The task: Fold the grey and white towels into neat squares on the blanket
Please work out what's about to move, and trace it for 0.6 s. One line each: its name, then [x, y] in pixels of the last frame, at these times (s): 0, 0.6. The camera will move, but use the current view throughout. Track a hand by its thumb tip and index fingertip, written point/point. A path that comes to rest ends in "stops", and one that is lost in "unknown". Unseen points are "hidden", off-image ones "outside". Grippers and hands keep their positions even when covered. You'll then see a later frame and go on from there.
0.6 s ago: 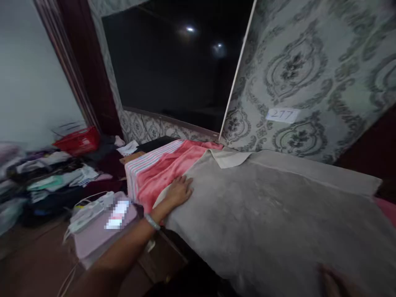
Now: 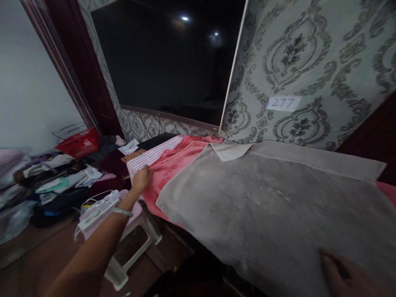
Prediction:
grey towel with white border: [272, 214] [263, 214]
left hand: [153, 171]/[152, 172] [191, 163]/[190, 158]
right hand: [325, 255]/[319, 255] [323, 252]/[315, 247]

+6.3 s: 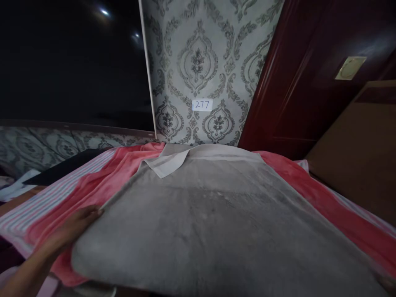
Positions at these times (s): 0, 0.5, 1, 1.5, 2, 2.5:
grey towel with white border: hidden [211, 208] [205, 206] [210, 201] [211, 198] [211, 206]

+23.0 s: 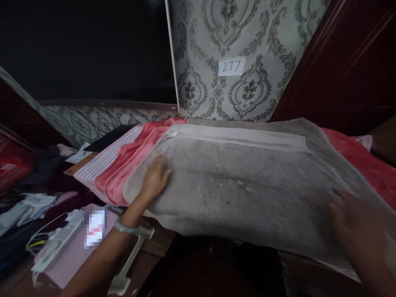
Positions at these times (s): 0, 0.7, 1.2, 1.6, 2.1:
left hand: [168, 170]/[165, 158] [172, 151]/[167, 144] [178, 142]/[174, 138] stops

